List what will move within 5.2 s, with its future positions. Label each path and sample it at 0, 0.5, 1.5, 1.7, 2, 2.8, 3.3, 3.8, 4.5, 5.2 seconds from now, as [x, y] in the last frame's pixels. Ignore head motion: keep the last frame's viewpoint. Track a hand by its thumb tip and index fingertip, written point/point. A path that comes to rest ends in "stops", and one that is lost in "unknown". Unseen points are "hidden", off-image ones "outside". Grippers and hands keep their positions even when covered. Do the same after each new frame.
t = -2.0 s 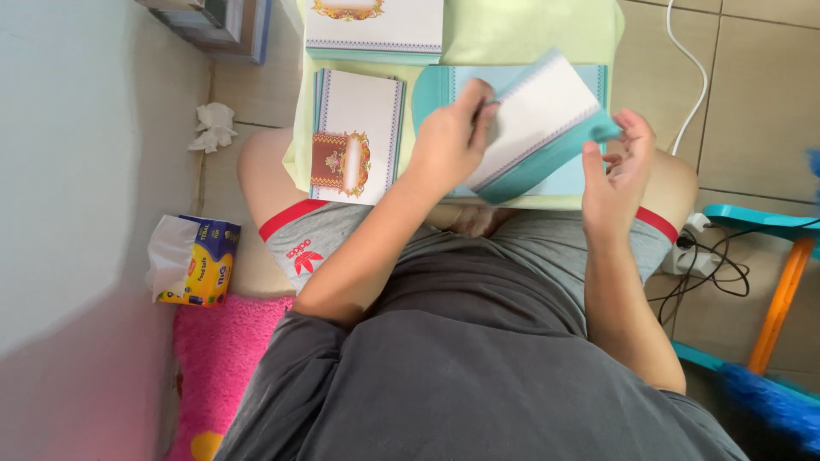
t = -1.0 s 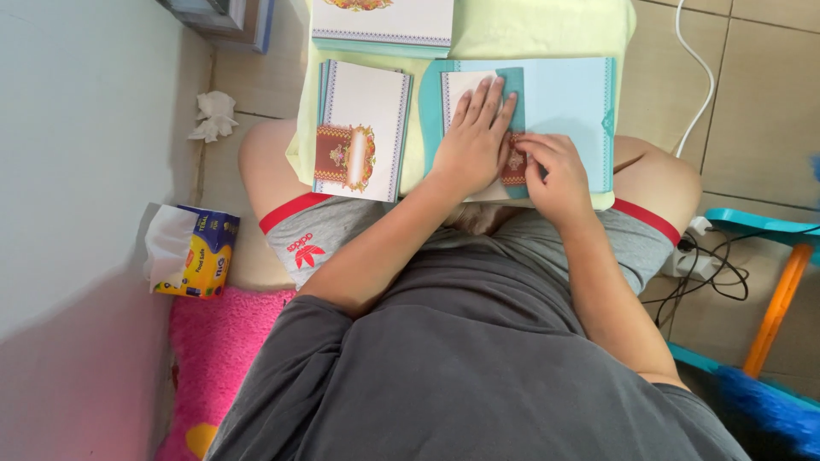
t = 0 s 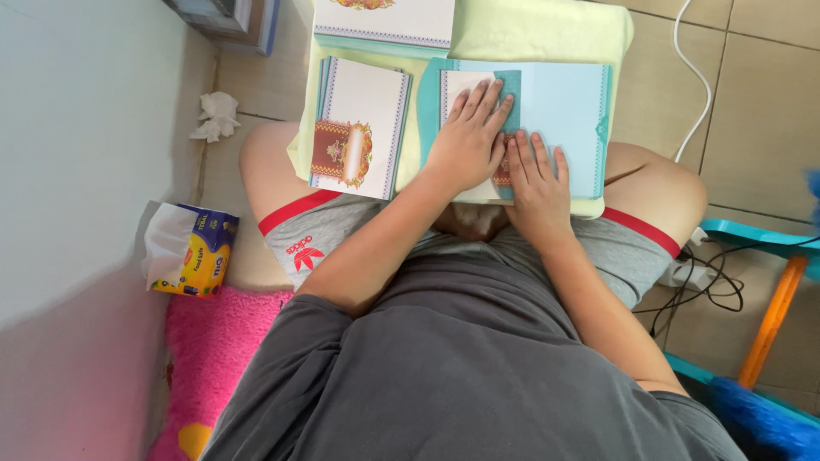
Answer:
white and teal invitation card: [479, 136] [479, 135] [482, 133] [478, 133] [481, 132] [496, 131] [486, 134] stops
left hand: [501, 133]/[505, 94] [501, 130]/[497, 87] [498, 131]/[497, 87] [495, 129]/[496, 84] [487, 127]/[491, 89] [505, 134]/[510, 122] [503, 130]/[505, 90] [504, 128]/[501, 86] [501, 126]/[497, 82] [500, 127]/[495, 82]
right hand: [504, 191]/[511, 140] [520, 155]/[513, 116] [519, 128]/[513, 90] [517, 136]/[516, 97] [505, 178]/[522, 140] [557, 144]/[530, 124] [520, 173]/[524, 129] [522, 132]/[519, 95] [516, 145]/[516, 107] [516, 163]/[518, 126]

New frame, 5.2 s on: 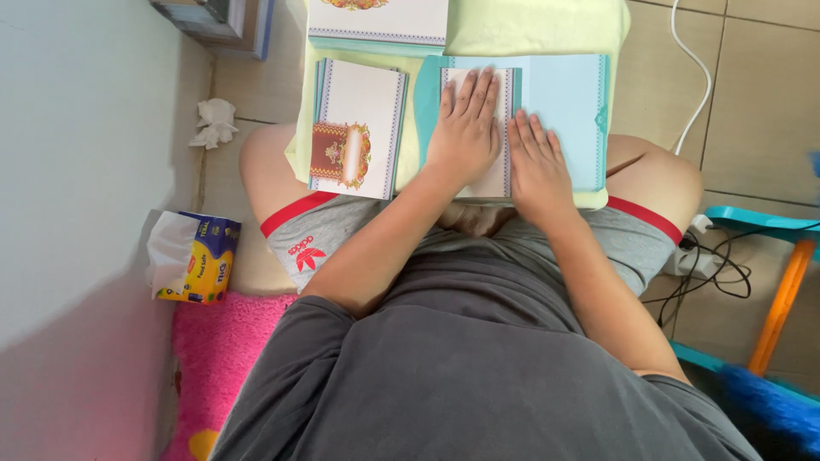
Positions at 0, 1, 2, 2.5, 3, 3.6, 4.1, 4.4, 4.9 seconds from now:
white and teal invitation card: [479, 132] [481, 132] [480, 131] [481, 129] [481, 103] [374, 122] [356, 126] stops
white and teal invitation card: hidden hidden hidden hidden hidden [532, 124] [515, 119] stops
left hand: [495, 122]/[490, 76] [495, 120]/[488, 76] [488, 116]/[478, 72] [485, 116]/[477, 72] [502, 129]/[486, 90] [341, 123]/[312, 83] [537, 144]/[537, 97] [538, 147]/[533, 96] [532, 125]/[535, 93]
right hand: [511, 159]/[513, 120] [512, 136]/[507, 98] [510, 123]/[509, 85] [532, 206]/[527, 188] [494, 186]/[508, 155] [581, 154]/[584, 131] [570, 159]/[608, 140] [580, 163]/[613, 134] [524, 167]/[538, 132]

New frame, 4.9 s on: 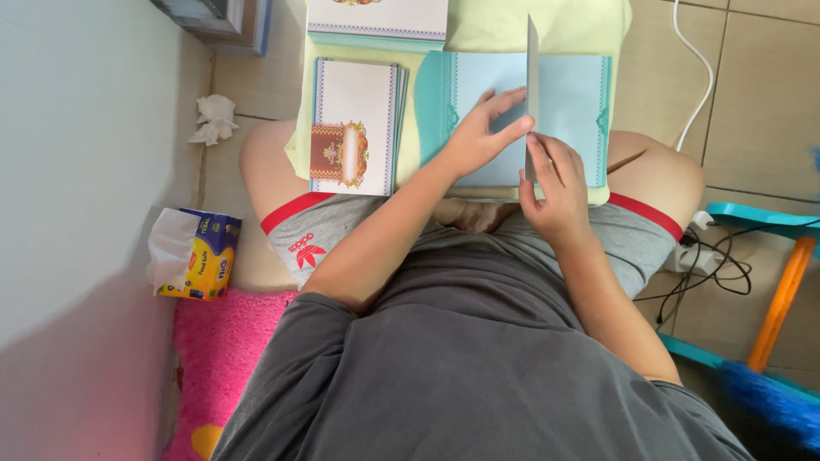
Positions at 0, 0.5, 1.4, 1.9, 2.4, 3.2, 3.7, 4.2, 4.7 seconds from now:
white and teal invitation card: [515, 115] [497, 111] [485, 123] stops
left hand: [530, 124]/[533, 92] [490, 114]/[489, 57] [520, 101]/[520, 56] [516, 96]/[510, 52] [514, 94]/[509, 53] stops
right hand: [522, 167]/[535, 132] [531, 154]/[544, 113] [533, 141]/[527, 102] [531, 143]/[528, 107] [529, 156]/[532, 117] [526, 176]/[526, 136] [529, 114]/[530, 75] [534, 107]/[533, 69] [521, 199]/[529, 165]

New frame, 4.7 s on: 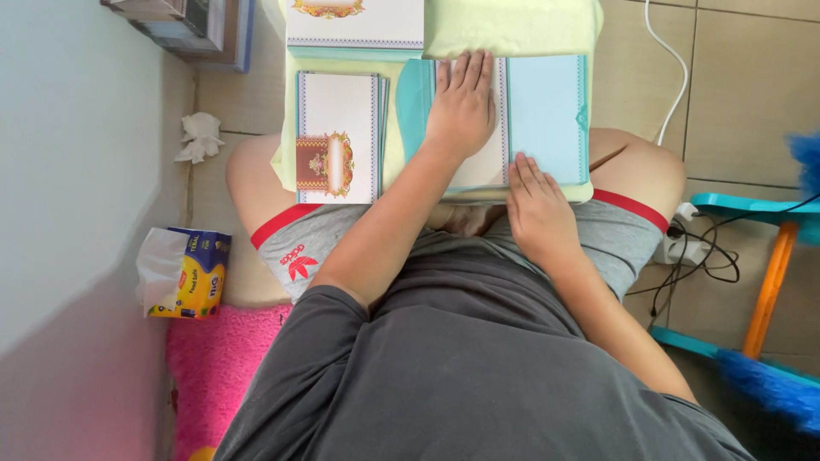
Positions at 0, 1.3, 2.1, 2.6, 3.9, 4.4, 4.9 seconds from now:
white and teal invitation card: [464, 124] [481, 127] [458, 133] [463, 135] [457, 131] [461, 131] [476, 130]
left hand: [490, 94]/[482, 53] [461, 109]/[443, 58] [481, 121]/[469, 80] [479, 127]/[466, 83] [476, 124]/[461, 81] [459, 119]/[460, 78] [470, 117]/[484, 107]
right hand: [507, 199]/[512, 166] [517, 155]/[528, 116] [506, 154]/[491, 120] [496, 110]/[478, 76] [506, 153]/[489, 118] [512, 176]/[499, 141] [524, 156]/[527, 108]

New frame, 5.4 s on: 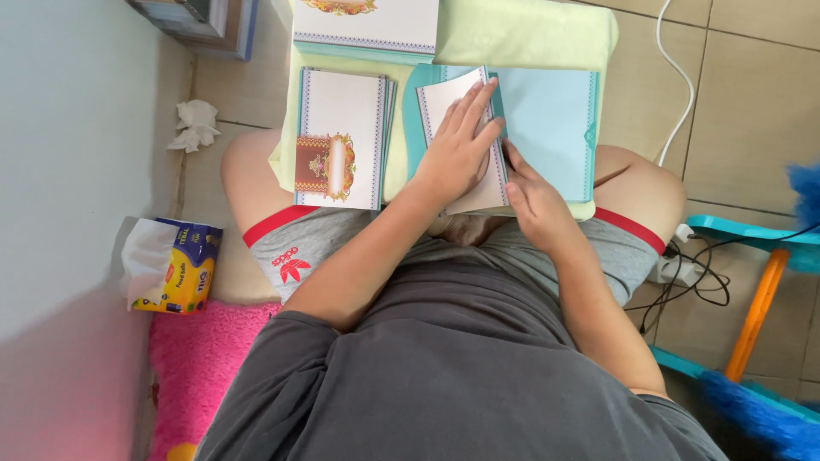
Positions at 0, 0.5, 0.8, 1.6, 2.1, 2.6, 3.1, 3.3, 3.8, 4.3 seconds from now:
white and teal invitation card: [466, 141] [462, 148] [463, 148] [461, 149] [464, 160] [434, 152] [349, 154] [335, 126] [388, 133] [326, 154]
left hand: [489, 141]/[497, 119] [489, 139]/[473, 91] [485, 137]/[472, 92] [484, 135]/[474, 93] [462, 222]/[474, 187] [403, 152]/[353, 99] [327, 166]/[300, 133] [317, 155]/[306, 135] [299, 171]/[255, 146] [320, 160]/[288, 126]
right hand: [508, 185]/[495, 164] [510, 194]/[504, 159] [494, 133]/[488, 98] [499, 133]/[487, 98] [516, 182]/[502, 152] [476, 183]/[470, 174] [392, 186]/[397, 133] [400, 174]/[424, 113] [450, 155]/[453, 144] [488, 146]/[479, 133]

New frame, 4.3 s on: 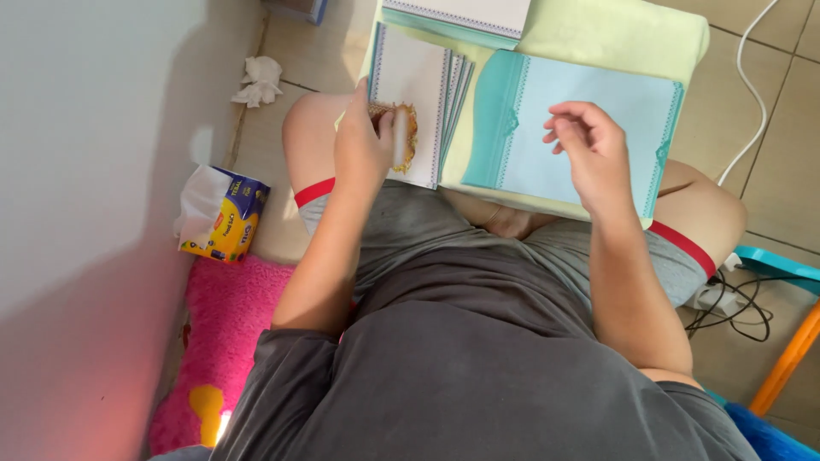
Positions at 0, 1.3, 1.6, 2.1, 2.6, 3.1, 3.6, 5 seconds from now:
stack of unfolded light blue cards: [570, 133] [574, 126] [585, 122] [674, 125] [641, 141] [627, 145] [585, 130] [620, 137]
left hand: [389, 120]/[366, 82] [504, 94]/[466, 66] [514, 112]/[504, 84] [533, 119]/[537, 76] [528, 119]/[542, 80] [520, 135]/[522, 103] [529, 129]/[521, 77] [593, 131]/[601, 114]
right hand: [562, 126]/[555, 112] [637, 167]/[651, 156] [645, 167]/[658, 154] [731, 170]/[745, 149] [719, 187]/[802, 148] [660, 189]/[664, 172] [655, 163]/[655, 148] [601, 199]/[599, 172]

